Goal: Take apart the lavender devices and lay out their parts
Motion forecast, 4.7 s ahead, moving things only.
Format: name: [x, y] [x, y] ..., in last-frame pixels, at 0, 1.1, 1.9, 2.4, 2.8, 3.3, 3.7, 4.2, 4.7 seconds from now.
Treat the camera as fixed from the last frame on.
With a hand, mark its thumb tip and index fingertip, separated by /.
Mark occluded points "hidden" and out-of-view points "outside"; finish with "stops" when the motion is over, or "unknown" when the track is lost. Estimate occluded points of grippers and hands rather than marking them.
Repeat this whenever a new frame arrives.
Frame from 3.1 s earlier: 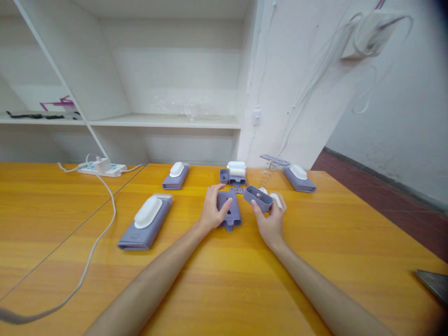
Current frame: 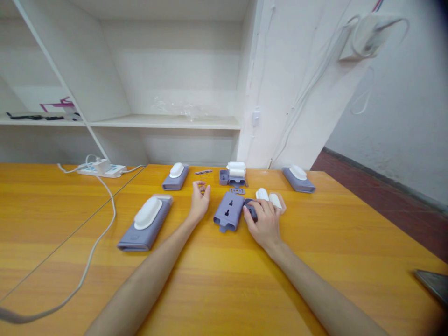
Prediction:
lavender housing with keyhole slots: [229, 210] [229, 210] [229, 210] [229, 210] [229, 210] [229, 210] [229, 210] [231, 210] [226, 231]
flat lavender oval plate: [204, 172] [246, 200] [249, 202] [258, 200] [251, 207] stops
long metal spring: [203, 184] [230, 196] [232, 194] [230, 189] [228, 188] [217, 187] stops
left hand: [211, 187]/[206, 184] [226, 202]/[227, 200] [226, 202]/[229, 193] [220, 195]/[221, 188] [220, 195]/[221, 188] [221, 195]/[217, 189] [219, 195]/[217, 196] stops
right hand: [246, 209]/[248, 206] [246, 209]/[250, 195] [249, 209]/[252, 195] [254, 203]/[263, 190] [256, 205]/[260, 216] [257, 207]/[262, 220] [254, 209]/[258, 220] [227, 231]/[226, 212] [219, 257]/[222, 243]

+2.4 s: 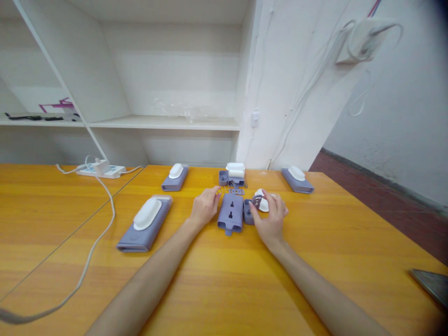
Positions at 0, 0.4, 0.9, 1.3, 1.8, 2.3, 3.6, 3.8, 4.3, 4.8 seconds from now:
lavender housing with keyhole slots: [231, 212] [231, 212] [231, 212] [231, 212] [230, 211] [225, 232] [320, 233] [321, 230] [320, 224] [324, 225]
flat lavender oval plate: [257, 201] [250, 207] stops
long metal spring: [230, 189] [227, 188] [216, 187] stops
left hand: [219, 196]/[220, 188] [219, 196]/[220, 189] [220, 195]/[217, 190] [218, 196]/[216, 197] stops
right hand: [253, 204]/[262, 191] [255, 206]/[259, 216] [256, 207]/[261, 221] [253, 209]/[257, 221] [226, 232]/[225, 213] [219, 257]/[221, 243] [322, 248]/[323, 233] [324, 243]/[327, 228] [319, 228]/[325, 217] [280, 196]/[283, 190]

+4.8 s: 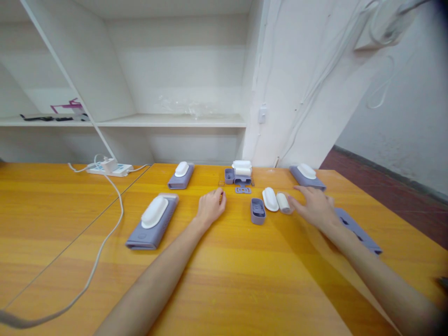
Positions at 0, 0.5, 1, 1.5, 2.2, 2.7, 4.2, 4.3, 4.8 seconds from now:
white oval brush: [270, 199] [269, 199] [267, 197] [271, 183] hidden hidden [339, 209] stops
white lint roller with clear cover: [284, 203] [284, 203] [284, 203] [284, 203] [284, 203] [284, 203] [349, 223] stops
right hand: [291, 196]/[294, 189] [271, 210]/[264, 190] [268, 208]/[259, 186] [268, 189]/[268, 173] unknown

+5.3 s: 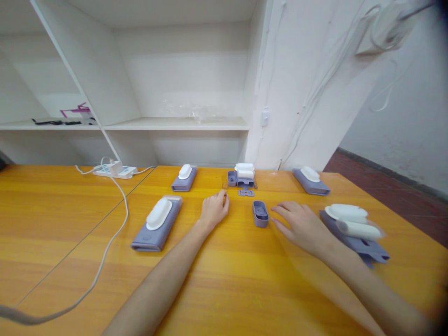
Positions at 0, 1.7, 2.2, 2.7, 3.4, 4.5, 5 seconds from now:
flat lavender oval plate: [260, 211] hidden hidden [364, 278] [380, 280] stops

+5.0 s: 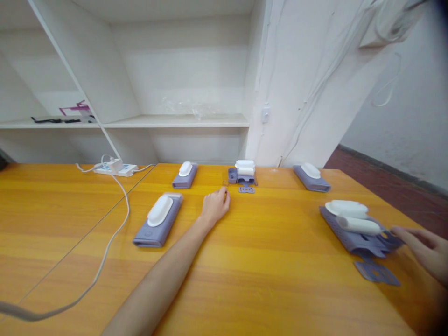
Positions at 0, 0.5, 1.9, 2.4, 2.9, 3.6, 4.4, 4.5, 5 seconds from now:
long metal spring: [225, 183] [228, 185] [272, 214] [310, 221] [319, 220] [321, 231] stops

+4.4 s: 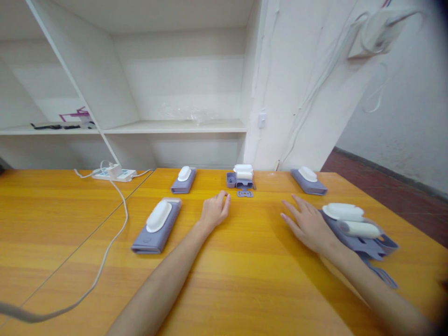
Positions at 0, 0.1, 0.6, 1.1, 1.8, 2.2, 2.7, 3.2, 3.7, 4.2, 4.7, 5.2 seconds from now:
lavender device with white oval brush: [309, 181] [309, 181] [309, 181] [306, 180] [296, 181] [292, 183] [271, 195] [257, 204] [248, 204] stops
left hand: [229, 198]/[228, 197] [229, 198]/[228, 197] [229, 198]/[227, 197] [229, 198]/[228, 197] [229, 199]/[228, 198] [230, 199]/[228, 197] [230, 198]/[228, 198] [229, 200]/[229, 196] [233, 208]/[235, 195] [235, 211]/[233, 196] [244, 219]/[236, 196] [244, 218]/[237, 196]
right hand: [285, 216]/[284, 202] [285, 205]/[286, 193] [285, 186]/[293, 183] [285, 187]/[295, 185] [273, 188]/[283, 186] [263, 189]/[270, 182] [248, 215]/[250, 200] [231, 211]/[228, 193] [218, 213]/[219, 189] [232, 216]/[224, 199] [251, 210]/[250, 193] [256, 217]/[256, 192]

